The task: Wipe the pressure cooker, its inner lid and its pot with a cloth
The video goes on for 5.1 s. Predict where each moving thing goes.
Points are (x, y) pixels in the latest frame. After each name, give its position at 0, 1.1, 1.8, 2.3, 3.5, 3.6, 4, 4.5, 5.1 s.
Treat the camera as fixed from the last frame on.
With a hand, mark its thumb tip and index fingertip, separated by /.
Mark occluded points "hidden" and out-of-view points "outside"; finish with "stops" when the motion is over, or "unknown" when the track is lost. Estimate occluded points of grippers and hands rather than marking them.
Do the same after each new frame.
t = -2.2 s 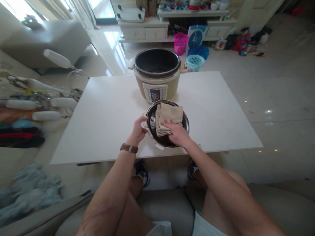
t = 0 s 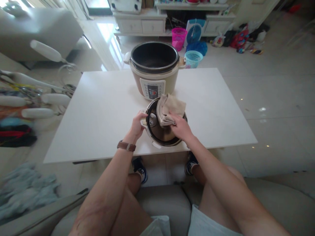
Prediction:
beige patterned cloth: (170, 109) (165, 119) (171, 111) (166, 114) (177, 105) (170, 111) (171, 116) (177, 117) (164, 110)
right hand: (172, 125)/(165, 115) (167, 129)/(161, 127) (170, 128)/(162, 116) (166, 131)/(157, 120) (178, 118)/(174, 112) (174, 124)/(168, 115) (172, 127)/(165, 125) (181, 114)/(179, 111) (162, 125)/(157, 114)

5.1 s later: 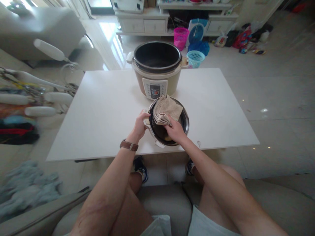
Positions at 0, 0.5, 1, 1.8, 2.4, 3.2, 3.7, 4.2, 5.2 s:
beige patterned cloth: (166, 110) (167, 110) (165, 123) (174, 114) (170, 123) (165, 108) (164, 109) (171, 110) (163, 115)
right hand: (163, 125)/(159, 114) (165, 121)/(162, 116) (173, 135)/(164, 133) (177, 129)/(167, 120) (170, 122)/(169, 120) (163, 115)/(163, 111) (162, 115)/(162, 111) (175, 111)/(173, 107) (166, 132)/(157, 126)

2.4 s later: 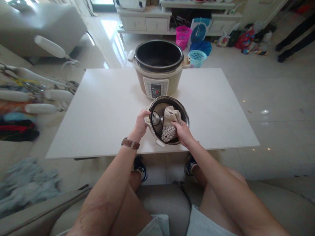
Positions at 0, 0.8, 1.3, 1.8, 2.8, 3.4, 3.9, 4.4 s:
beige patterned cloth: (170, 123) (166, 107) (165, 108) (172, 109) (164, 115) (193, 109) (176, 115) (166, 121)
right hand: (170, 122)/(169, 120) (164, 115)/(164, 111) (163, 115)/(163, 111) (176, 110)/(174, 106) (166, 132)/(157, 126) (198, 109)/(196, 105) (176, 127)/(167, 124) (167, 121)/(165, 118)

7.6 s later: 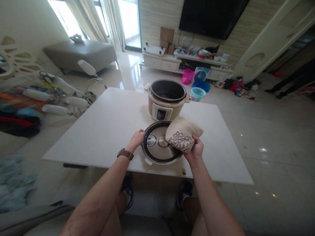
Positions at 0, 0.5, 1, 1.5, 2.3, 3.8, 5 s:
beige patterned cloth: (183, 134) (180, 129) (163, 128) (164, 131) (168, 138) (166, 143) (161, 132)
left hand: (146, 134)/(146, 133) (155, 128)/(160, 134) (150, 124)/(156, 123) (167, 140)/(170, 133) (171, 151)/(176, 147) (164, 145)/(164, 142) (159, 132)/(160, 130)
right hand: (191, 135)/(188, 130) (190, 132)/(185, 127) (189, 130)/(187, 127) (181, 139)/(183, 135) (185, 137)/(184, 136) stops

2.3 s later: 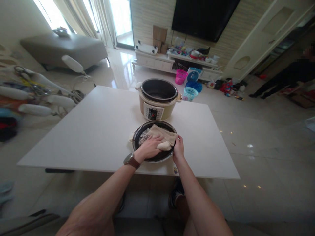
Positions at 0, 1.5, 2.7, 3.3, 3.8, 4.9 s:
beige patterned cloth: (159, 138) (157, 143) (152, 132) (158, 140) (158, 141) (162, 140)
left hand: (162, 151)/(167, 146) (155, 145)/(155, 142) (149, 131)/(152, 129) (161, 151)/(168, 146) (152, 141)/(153, 141) (164, 152)/(170, 146)

